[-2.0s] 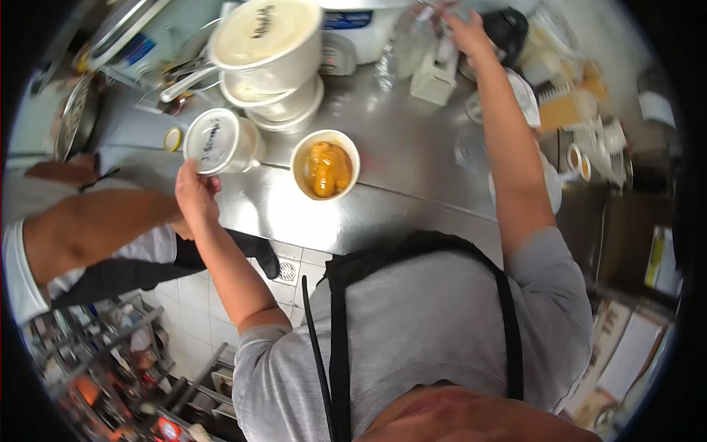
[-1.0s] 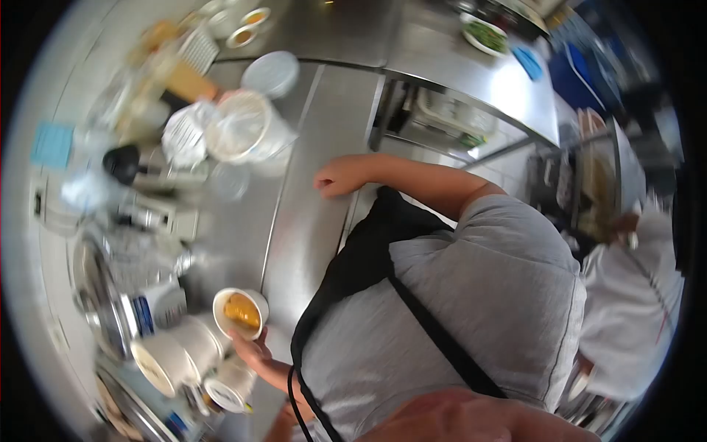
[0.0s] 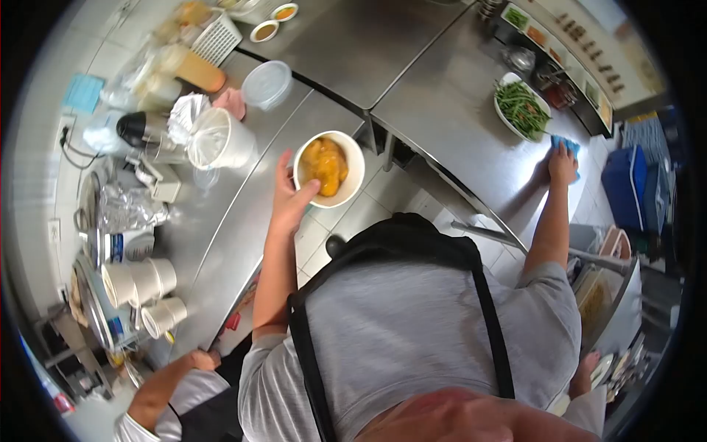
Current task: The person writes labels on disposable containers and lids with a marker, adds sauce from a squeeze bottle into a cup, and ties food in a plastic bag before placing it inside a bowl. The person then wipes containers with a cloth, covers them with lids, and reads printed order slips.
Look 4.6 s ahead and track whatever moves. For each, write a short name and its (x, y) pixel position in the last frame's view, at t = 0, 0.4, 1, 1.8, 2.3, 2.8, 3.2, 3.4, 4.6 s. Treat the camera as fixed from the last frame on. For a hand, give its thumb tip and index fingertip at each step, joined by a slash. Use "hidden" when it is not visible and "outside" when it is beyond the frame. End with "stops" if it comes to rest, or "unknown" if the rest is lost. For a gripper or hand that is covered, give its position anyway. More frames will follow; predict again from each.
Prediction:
white paper bowl of orange food: (328, 169) (303, 173) (217, 241) (200, 242) (202, 235) (200, 237) (197, 233) (187, 232) (168, 252)
blue cloth: (564, 152) (454, 169) (171, 240) (164, 239) (186, 224) (184, 227) (202, 236) (211, 244) (177, 263)
left hand: (318, 181)/(291, 153) (288, 182)/(278, 163) (202, 247)/(211, 237) (189, 247)/(193, 239) (190, 244)/(200, 238) (187, 245)/(200, 239) (185, 242)/(198, 233) (178, 244)/(190, 232) (166, 263)/(178, 243)
right hand: (555, 149)/(561, 142) (472, 157)/(470, 159) (203, 205)/(204, 201) (194, 217)/(192, 214) (203, 207)/(202, 202) (207, 213)/(206, 215) (202, 213)/(200, 213) (206, 223)/(204, 222) (186, 267)/(176, 267)

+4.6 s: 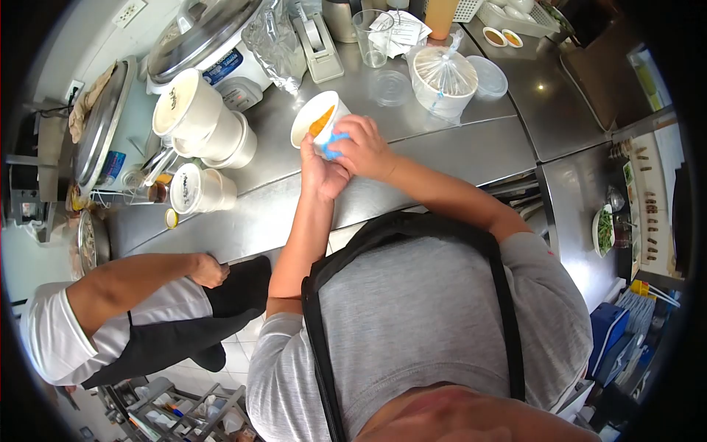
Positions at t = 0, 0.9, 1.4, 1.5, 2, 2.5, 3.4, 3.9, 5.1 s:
white paper bowl of orange food: (320, 123) (304, 129) stops
blue cloth: (336, 145) (378, 153) stops
clear plastic lid: (390, 88) (441, 155) (496, 197) (504, 209) (517, 182) (525, 162) stops
left hand: (306, 133)/(334, 125) (287, 129)/(274, 138) (478, 177)/(467, 174) (501, 199)/(495, 200) (531, 187)/(539, 169) (515, 179)/(523, 167) (514, 173)/(519, 168) stops
right hand: (339, 158)/(336, 147) (431, 196)/(432, 168) (492, 216)/(496, 205) (502, 231)/(510, 216) (540, 246)/(541, 244) (542, 245)/(542, 242) (557, 223)/(560, 220) (558, 228)/(562, 227) (558, 225)/(562, 227)

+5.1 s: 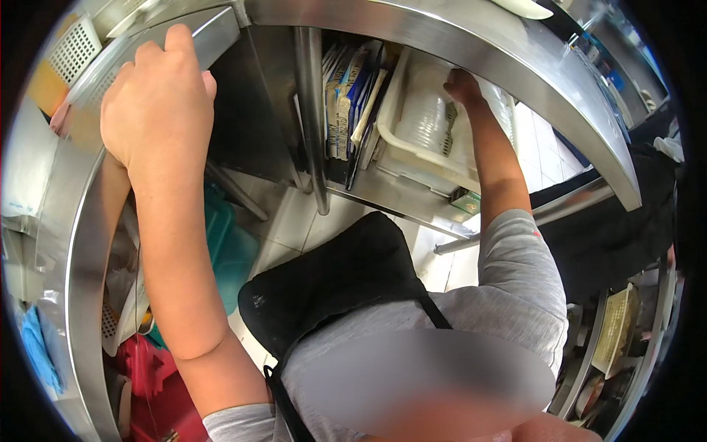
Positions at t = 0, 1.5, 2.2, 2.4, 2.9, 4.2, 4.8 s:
clear plastic lid: (203, 39) (410, 94) (210, 27) (200, 21) (178, 8) hidden hidden
left hand: (186, 74)/(170, 56) (351, 119)/(326, 100) (197, 21)/(163, 47) (191, 29)/(176, 45) (178, 61)/(165, 72) unknown
right hand: (445, 84)/(451, 80) (440, 78)/(444, 72) (420, 84)/(432, 67) (417, 85)/(426, 67) (373, 187)/(364, 156) unknown

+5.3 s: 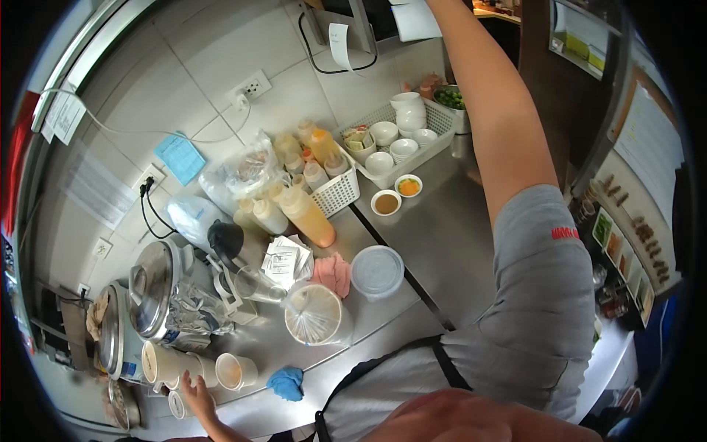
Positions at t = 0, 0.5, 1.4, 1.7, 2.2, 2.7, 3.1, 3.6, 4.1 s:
printed order slip: (416, 20) (372, 48) (256, 153) (229, 161) (191, 117) hidden hidden hidden hidden
printed order slip: hidden hidden (292, 206) (268, 216) (155, 230) (171, 416) outside hidden hidden
printed order slip: hidden hidden hidden hidden (123, 206) (146, 432) outside hidden hidden

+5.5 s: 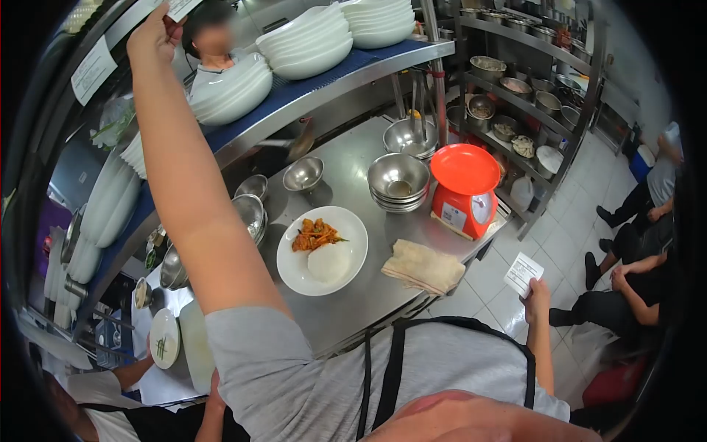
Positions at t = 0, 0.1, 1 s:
printed order slip: (524, 274) (519, 268) (627, 217)
right hand: (533, 279)/(529, 275) (530, 271)/(526, 269) (631, 229)/(629, 225)

